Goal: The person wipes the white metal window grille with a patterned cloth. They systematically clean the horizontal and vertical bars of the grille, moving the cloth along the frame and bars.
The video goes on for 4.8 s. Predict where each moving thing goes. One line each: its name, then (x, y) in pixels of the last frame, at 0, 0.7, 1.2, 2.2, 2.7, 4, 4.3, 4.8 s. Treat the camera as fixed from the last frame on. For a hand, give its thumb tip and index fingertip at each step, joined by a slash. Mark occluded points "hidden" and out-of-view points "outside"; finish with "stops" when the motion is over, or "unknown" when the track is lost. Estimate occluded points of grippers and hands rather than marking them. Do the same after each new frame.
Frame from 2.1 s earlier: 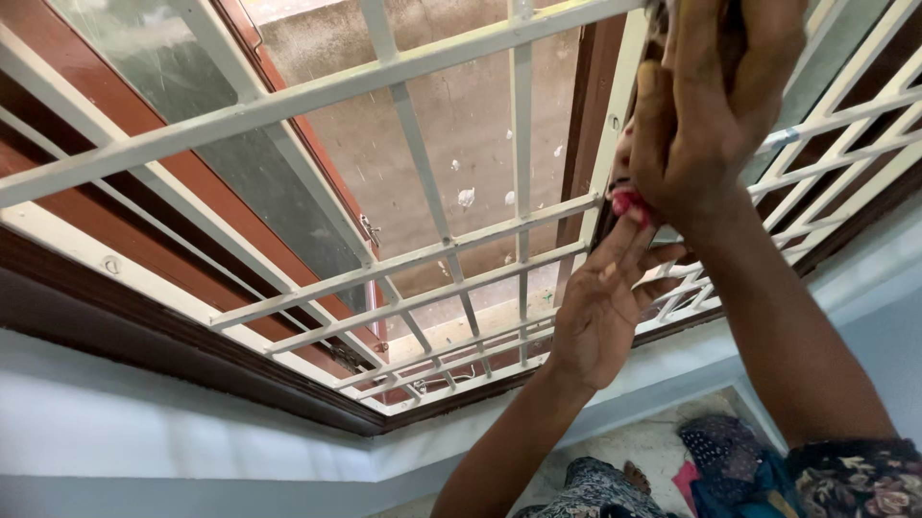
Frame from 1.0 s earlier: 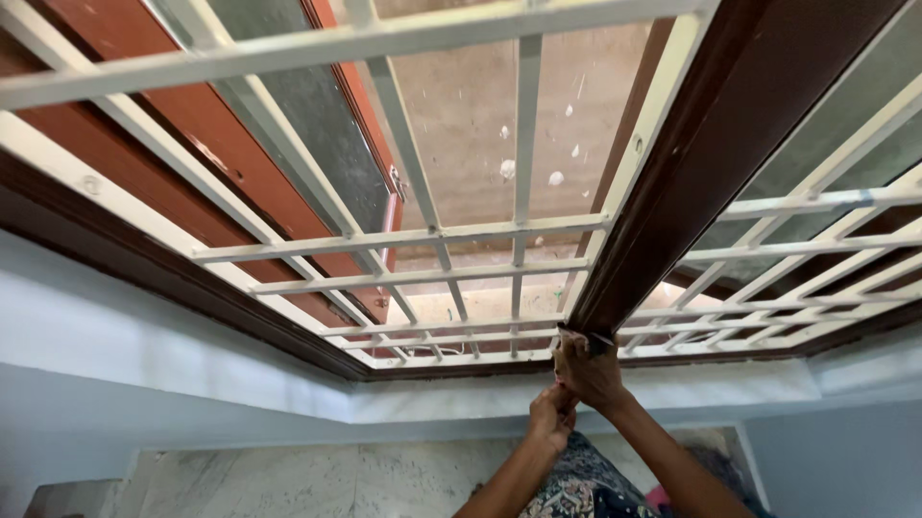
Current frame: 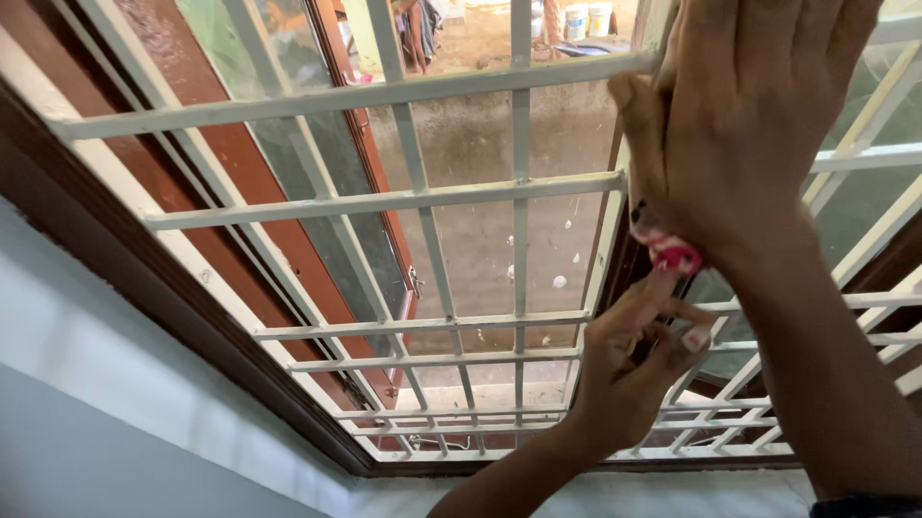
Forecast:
pink patterned cloth: (655, 237) (588, 439) (546, 500) (509, 451) (530, 457) (543, 465) (559, 454) (538, 449)
left hand: (703, 327)/(698, 263) outside/(591, 507) outside/(533, 507) (484, 454)/(468, 440) (513, 455)/(512, 437) (529, 461)/(521, 447) (539, 448)/(535, 441) (516, 449)/(514, 439)
right hand: (638, 73)/outside (550, 450)/(581, 446) (572, 512)/(551, 479) (532, 450)/(525, 445) (549, 458)/(547, 447) (561, 456)/(558, 446) (571, 445)/(570, 444) (556, 444)/(551, 443)

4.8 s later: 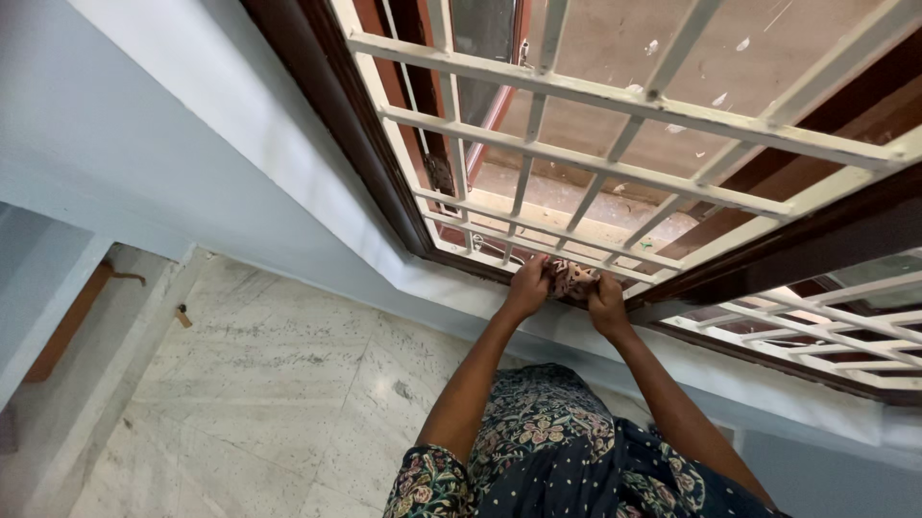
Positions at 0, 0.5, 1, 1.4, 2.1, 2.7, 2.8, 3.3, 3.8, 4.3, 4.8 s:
pink patterned cloth: (571, 278) (563, 280) (563, 284) (569, 276) (553, 283) (496, 260) (512, 263) (501, 271) (487, 275) (491, 300) (433, 203)
left hand: (551, 270)/(551, 262) (550, 265)/(547, 262) (552, 267)/(545, 266) (552, 259)/(552, 258) (518, 274)/(515, 265) (469, 254)/(456, 248) (490, 250)/(486, 237) (485, 252)/(488, 245) (471, 259)/(473, 257) (471, 283)/(455, 272) (422, 210)/(424, 202)
right hand: (590, 280)/(585, 277) (582, 283)/(578, 277) (584, 284)/(579, 281) (588, 276)/(580, 271) (585, 291)/(586, 277) (531, 265)/(532, 249) (531, 264)/(529, 253) (520, 277)/(516, 265) (508, 282)/(509, 267) (525, 302)/(531, 301) (435, 222)/(436, 213)

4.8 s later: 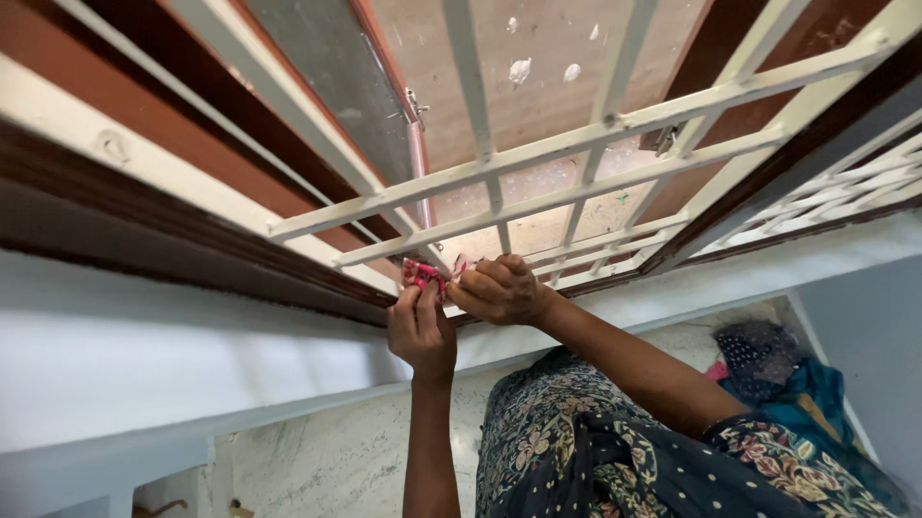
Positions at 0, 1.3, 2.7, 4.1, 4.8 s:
pink patterned cloth: (439, 278) (524, 305) (783, 191) outside (754, 232)
left hand: (433, 289)/(431, 281) (494, 315)/(500, 302) (788, 227)/(798, 210) (896, 220)/(882, 222) (726, 249)/(722, 238)
right hand: (453, 293)/(449, 285) (545, 305)/(543, 295) (787, 187)/(801, 169) outside (790, 217)/(794, 212)

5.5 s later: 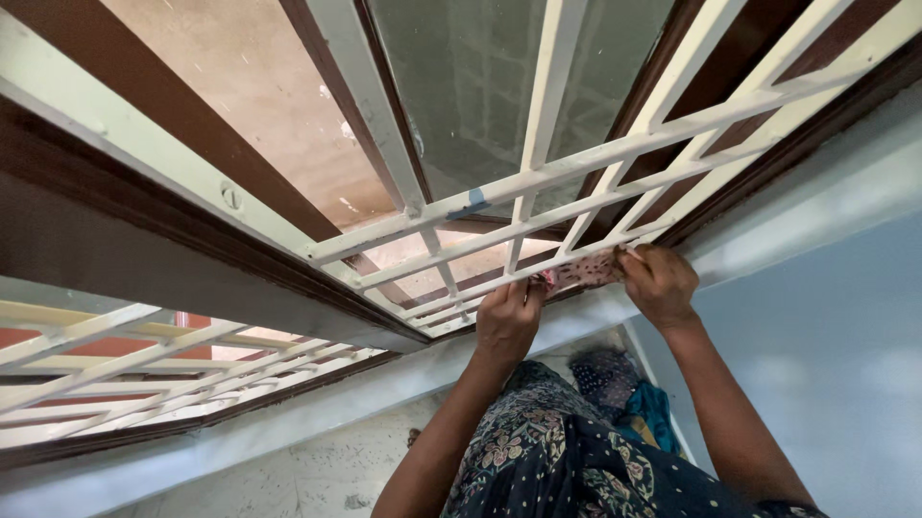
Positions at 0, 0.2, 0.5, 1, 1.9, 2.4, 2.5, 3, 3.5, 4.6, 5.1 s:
pink patterned cloth: (583, 270) (584, 267) (513, 290) (509, 306) (599, 266) (447, 322) (447, 317) (588, 262) (663, 225) (505, 237) (676, 147)
left hand: (538, 291)/(535, 283) (534, 293)/(529, 291) (464, 315)/(459, 317) (485, 323)/(486, 309) (552, 309)/(540, 303) (422, 334)/(418, 322) (435, 334)/(433, 317) (572, 279)/(574, 256) (588, 279)/(597, 260) (472, 257)/(476, 238) (573, 222)/(563, 228)
right hand: (633, 255)/(626, 257) (642, 250)/(634, 247) (563, 274)/(565, 274) (535, 292)/(534, 292) (662, 244)/(650, 240) (469, 306)/(460, 301) (465, 316)/(457, 309) (587, 259)/(592, 266) (743, 200)/(733, 196) (512, 225)/(519, 231) (711, 121)/(753, 109)

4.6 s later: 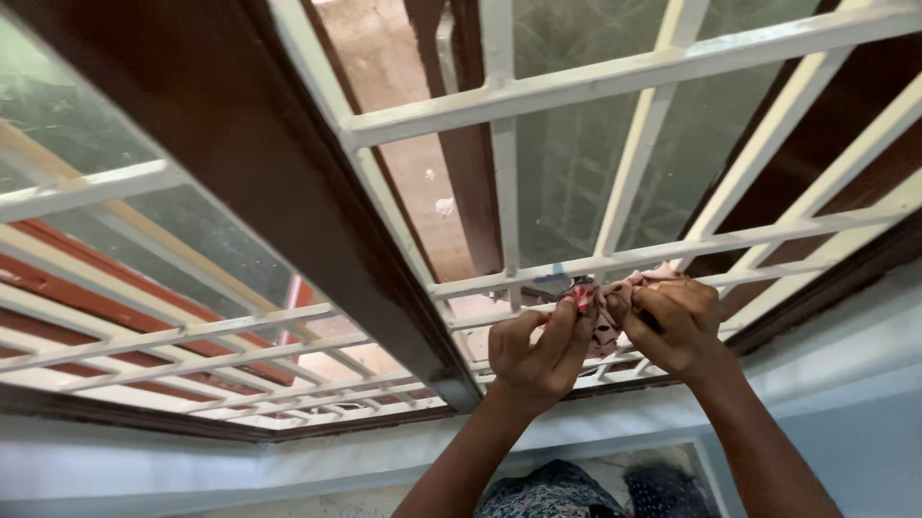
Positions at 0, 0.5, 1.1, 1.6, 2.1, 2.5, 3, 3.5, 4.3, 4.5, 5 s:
pink patterned cloth: (606, 309) (781, 251) (535, 268) (713, 239) (774, 237) (568, 267) (401, 310) (192, 346) (299, 369) (376, 357) (398, 401)
left hand: (578, 321)/(586, 304) (684, 299)/(675, 303) (496, 282)/(496, 272) (695, 262)/(686, 268) (694, 266)/(683, 274) (487, 307)/(483, 309) (306, 337)/(299, 317) (112, 367)/(99, 343) (256, 372)/(257, 375) (347, 360)/(337, 366) (364, 408)/(359, 395)
right hand: (609, 301)/(617, 307) (813, 235)/(855, 229) (545, 272)/(551, 272) (688, 247)/(713, 241) (803, 217)/(817, 209) (643, 231)/(653, 235) (464, 292)/(470, 290) (250, 318)/(234, 314) (347, 356)/(339, 365) (418, 350)/(409, 347) (452, 374)/(437, 366)

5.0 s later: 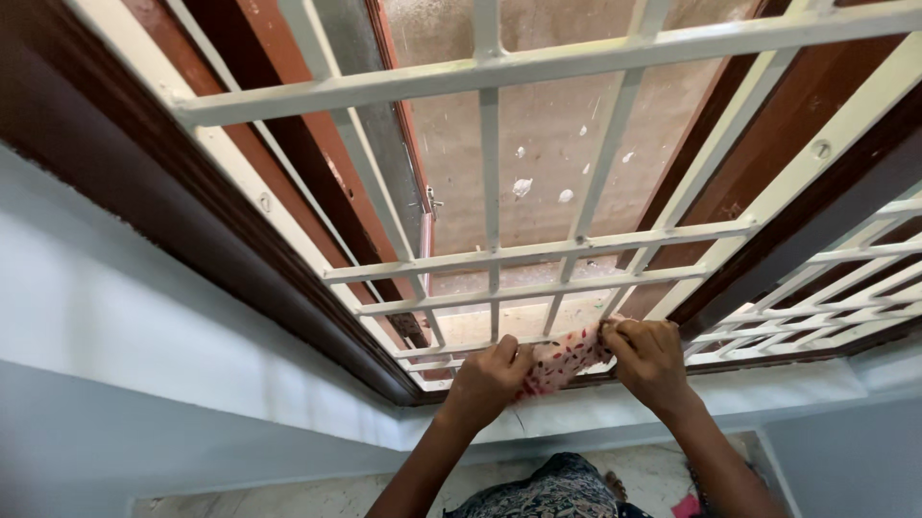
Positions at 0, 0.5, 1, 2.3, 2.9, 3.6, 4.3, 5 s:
pink patterned cloth: (563, 358) (470, 359) (481, 358) (513, 405) (490, 368) (497, 364) (535, 360) (431, 382)
left hand: (527, 364)/(523, 351) (428, 366)/(423, 354) (441, 355)/(432, 354) (431, 381)/(432, 363) (419, 371)/(428, 354) (444, 371)/(452, 358) (508, 366)/(509, 360) (406, 393)/(410, 381)
right hand: (617, 335)/(607, 325) (515, 358)/(516, 344) (544, 361)/(534, 346) (574, 397)/(578, 383) (564, 356)/(551, 346) (553, 368)/(545, 356) (566, 366)/(560, 357) (463, 392)/(453, 375)

